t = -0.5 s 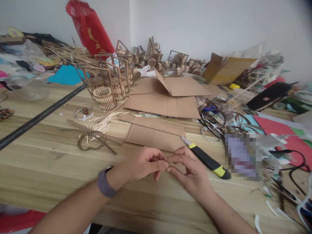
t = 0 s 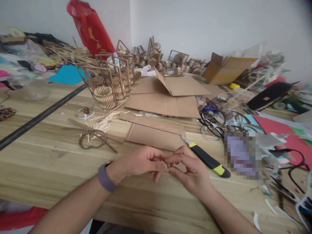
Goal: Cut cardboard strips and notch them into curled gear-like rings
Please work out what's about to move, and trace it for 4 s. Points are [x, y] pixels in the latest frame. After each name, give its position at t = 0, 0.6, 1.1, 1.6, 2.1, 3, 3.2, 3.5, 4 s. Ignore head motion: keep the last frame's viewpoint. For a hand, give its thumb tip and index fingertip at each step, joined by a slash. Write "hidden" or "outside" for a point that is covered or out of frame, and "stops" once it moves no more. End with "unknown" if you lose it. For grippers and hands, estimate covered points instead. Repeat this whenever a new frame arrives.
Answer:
left hand: [173, 169]/[173, 170] [169, 162]/[162, 167] [172, 169]/[168, 171] [172, 164]/[164, 168] [173, 168]/[170, 171] [172, 166]/[167, 169] [171, 163]/[164, 167] [172, 168]/[170, 172] [169, 163]/[164, 167]
right hand: [166, 165]/[166, 165] [166, 163]/[162, 160] [166, 169]/[166, 166] [166, 163]/[162, 161] [165, 168]/[165, 165] [166, 164]/[164, 162] [167, 163]/[163, 160] [167, 167]/[167, 164] [166, 162]/[163, 160]

